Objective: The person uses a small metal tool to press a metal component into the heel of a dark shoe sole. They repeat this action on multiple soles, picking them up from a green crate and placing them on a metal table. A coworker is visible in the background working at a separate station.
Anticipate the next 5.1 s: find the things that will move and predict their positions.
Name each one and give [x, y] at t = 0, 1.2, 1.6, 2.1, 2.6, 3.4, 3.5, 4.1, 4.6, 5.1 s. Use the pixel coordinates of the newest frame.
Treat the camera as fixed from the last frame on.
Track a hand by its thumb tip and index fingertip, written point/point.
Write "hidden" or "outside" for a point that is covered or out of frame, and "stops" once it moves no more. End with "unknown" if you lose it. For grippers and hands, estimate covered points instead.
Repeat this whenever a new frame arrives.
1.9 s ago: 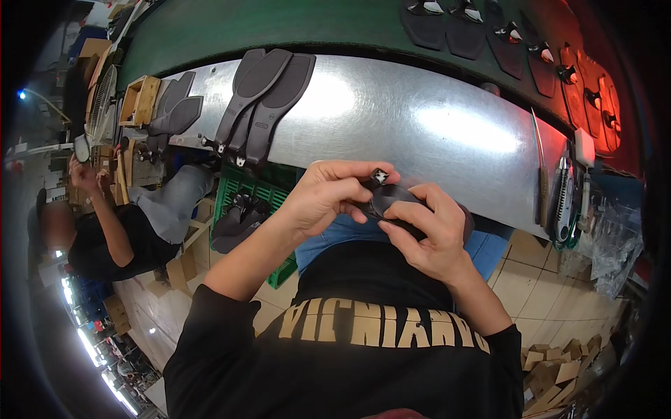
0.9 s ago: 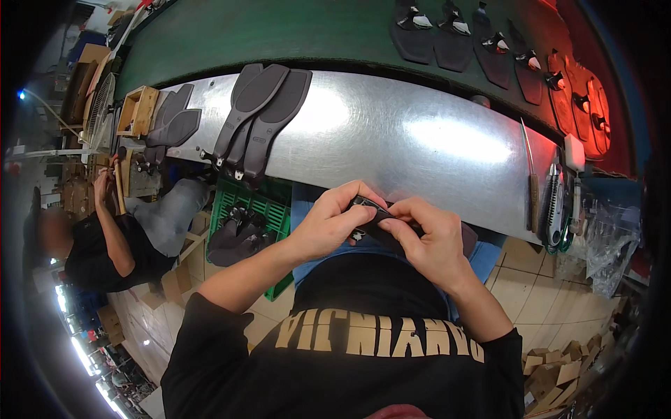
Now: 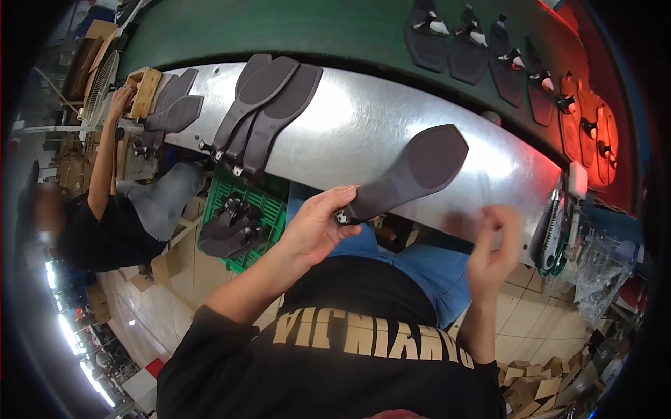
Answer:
dark heeled shoe sole: [404, 180] [436, 202] [431, 204] [310, 130] [351, 130] [379, 125] [381, 124] [333, 124] [252, 77] [252, 101]
thin metal tool with wooden handle: [491, 233] [395, 249] [377, 228] [384, 214] [373, 216] [442, 193] [448, 190] [411, 208] [490, 180] [543, 184]
left hand: [350, 191]/[363, 190] [307, 168]/[369, 201] [281, 169]/[362, 200] [320, 141]/[346, 176] [319, 133]/[363, 172] [372, 153]/[407, 156] [387, 168]/[407, 156] [397, 202]/[393, 138] [252, 128]/[262, 90] [216, 130]/[230, 110]
right hand: [483, 221]/[484, 203] [395, 238]/[383, 210] [389, 237]/[382, 224] [391, 222]/[392, 219] [378, 230]/[381, 230] [404, 195]/[406, 172] [411, 192]/[413, 166] [411, 208]/[406, 171] [490, 179]/[475, 152] [542, 188]/[547, 170]

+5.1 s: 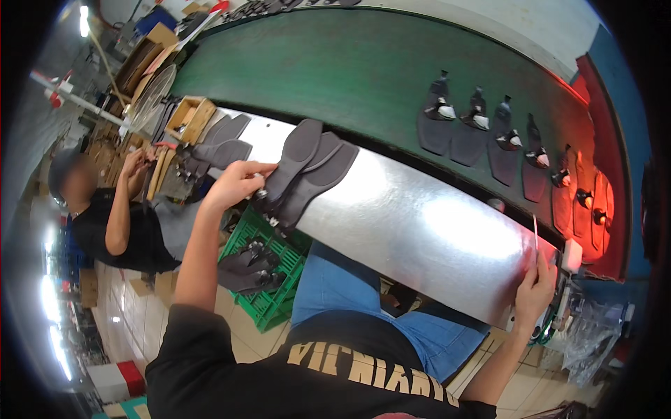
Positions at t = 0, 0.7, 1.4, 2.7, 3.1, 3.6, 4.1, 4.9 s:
dark heeled shoe sole: [437, 116] [437, 119] [438, 227] [401, 281] [400, 283] [400, 287] [397, 295] [403, 290]
left hand: [259, 181]/[273, 166] [434, 116]/[428, 106] [422, 210]/[423, 201] [374, 266]/[384, 248] [372, 268]/[385, 249] [369, 277]/[381, 256] [363, 284]/[379, 269] [365, 278]/[388, 262]
right hand: [535, 264]/[540, 247] [505, 271]/[510, 252] [473, 272]/[482, 254] [399, 298]/[409, 274] [398, 299]/[407, 275] [399, 299]/[405, 274] [393, 303]/[401, 277] [394, 296]/[400, 274]

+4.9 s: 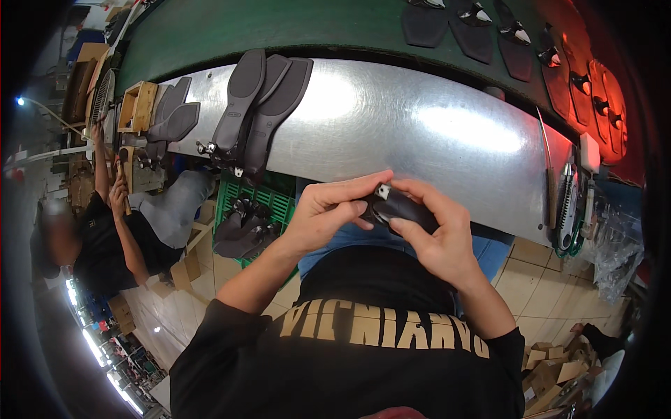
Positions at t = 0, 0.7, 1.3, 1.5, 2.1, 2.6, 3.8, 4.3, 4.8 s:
dark heeled shoe sole: [408, 212] [397, 218] [394, 210] [396, 220] [408, 233] [402, 238] [415, 145] [424, 176] [420, 192]
thin metal tool with wooden handle: [550, 171] [550, 171] [550, 171] [550, 171] [550, 171] [550, 171] [387, 209] [379, 220] [385, 209]
left hand: [360, 207]/[381, 180] [362, 205]/[376, 184] [355, 190]/[376, 169] [362, 198]/[382, 187] [373, 215]/[384, 210] [377, 213]/[376, 219] [350, 162]/[370, 168] [306, 145]/[364, 178] [280, 149]/[353, 184]
right hand: [399, 221]/[399, 193] [387, 235]/[388, 217] [390, 232]/[390, 215] [399, 222]/[403, 209] [396, 224]/[401, 217] [392, 227]/[393, 220] [396, 216]/[391, 181] [384, 227]/[380, 192] [393, 222]/[388, 211]

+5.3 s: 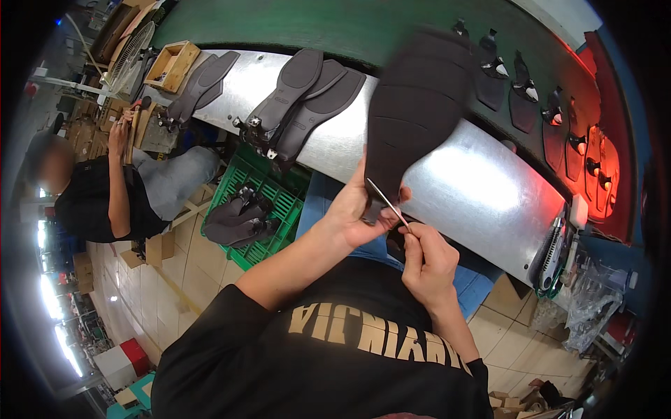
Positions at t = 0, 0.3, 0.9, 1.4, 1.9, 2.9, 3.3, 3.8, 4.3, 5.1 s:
dark heeled shoe sole: [407, 131] [389, 124] [333, 109] stops
dark heeled shoe sole: [461, 31] [461, 31] [461, 31] [461, 31] [464, 55] [500, 236] [426, 216] [425, 224] [428, 230] [434, 225]
thin metal tool with wooden handle: [406, 224] [396, 229] [478, 200] [545, 199] [552, 202] [549, 206] stops
left hand: [371, 154]/[387, 180] [386, 171]/[378, 186] [264, 143]/[295, 140] [433, 48]/[420, 26] [449, 59]/[440, 49] [421, 211]/[435, 191] [388, 198]/[400, 176] [385, 208]/[398, 185] [385, 215]/[400, 191] [386, 216]/[414, 192]
right hand: [405, 238]/[405, 234] [396, 238]/[399, 238] [478, 205]/[475, 201] [540, 210]/[548, 191] [529, 206]/[530, 199] [545, 214]/[518, 190] [427, 243]/[442, 204] [419, 245]/[429, 210] [420, 245]/[426, 213] [420, 239]/[424, 207]

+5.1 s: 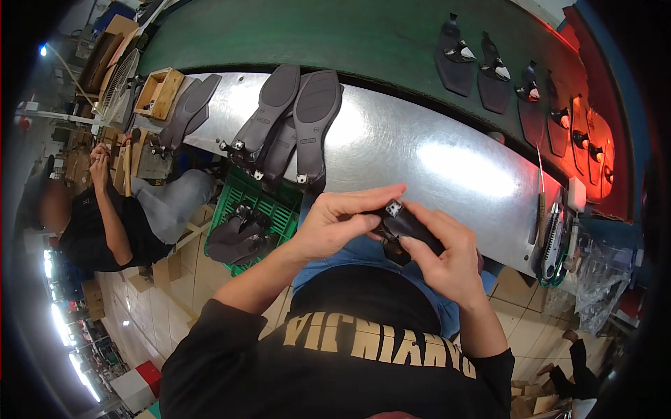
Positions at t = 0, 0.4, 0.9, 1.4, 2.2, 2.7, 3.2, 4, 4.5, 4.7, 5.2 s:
dark heeled shoe sole: [415, 230] [414, 230] [412, 233] [413, 228] [411, 245] [414, 220] [425, 227] [419, 162] [438, 167] [441, 167] [454, 195]
thin metal tool with wooden handle: [541, 196] [541, 196] [541, 196] [541, 196] [541, 196] [541, 196] [541, 196] [542, 192] [409, 227] [422, 223] [400, 237]
left hand: [373, 224]/[398, 198] [374, 216]/[396, 191] [373, 215]/[393, 193] [371, 200]/[389, 182] [384, 222]/[386, 222] [327, 167]/[316, 145] [392, 215]/[404, 205] [373, 175]/[382, 169] [390, 174]/[402, 183] [392, 176]/[400, 187] [352, 157]/[399, 191]
right hand: [408, 243]/[409, 211] [404, 237]/[403, 225] [393, 248]/[397, 231] [398, 242]/[400, 223] [396, 236]/[400, 224] [416, 213]/[421, 209] [436, 221]/[439, 212] [536, 192]/[543, 186] [412, 235]/[420, 198] [418, 232]/[421, 202] [405, 241]/[405, 208]

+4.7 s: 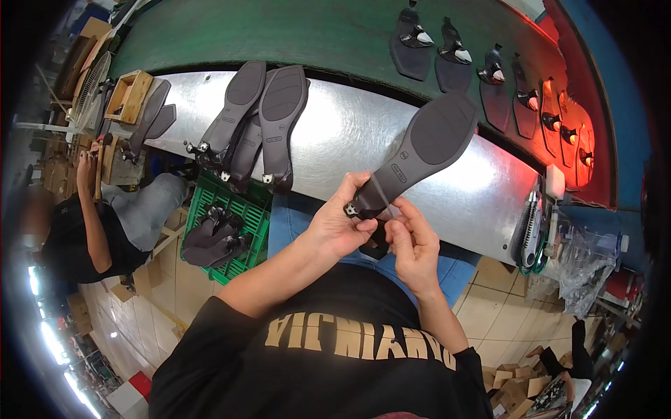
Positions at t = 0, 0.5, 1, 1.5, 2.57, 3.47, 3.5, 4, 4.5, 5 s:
dark heeled shoe sole: [413, 159] [427, 188] [411, 204] [409, 138] [321, 84] [273, 114] stops
thin metal tool with wooden handle: [395, 218] [374, 232] [385, 220] [381, 225] [433, 216] [528, 198] [530, 204] [517, 214] stops
left hand: [363, 171]/[371, 181] [319, 154]/[370, 186] [281, 169]/[363, 191] [303, 132]/[343, 169] [290, 95]/[329, 121] [387, 155]/[384, 124] [398, 148]/[396, 118] [371, 62]/[368, 54] [371, 52]/[371, 43] [407, 44]/[397, 33]
right hand: [392, 226]/[394, 196] [378, 236]/[377, 202] [392, 230]/[385, 217] [386, 243]/[378, 234] [424, 216]/[416, 217] [518, 204]/[524, 188] [517, 201]/[523, 186] [456, 178]/[454, 168] [452, 181]/[451, 171] [456, 307]/[454, 309]

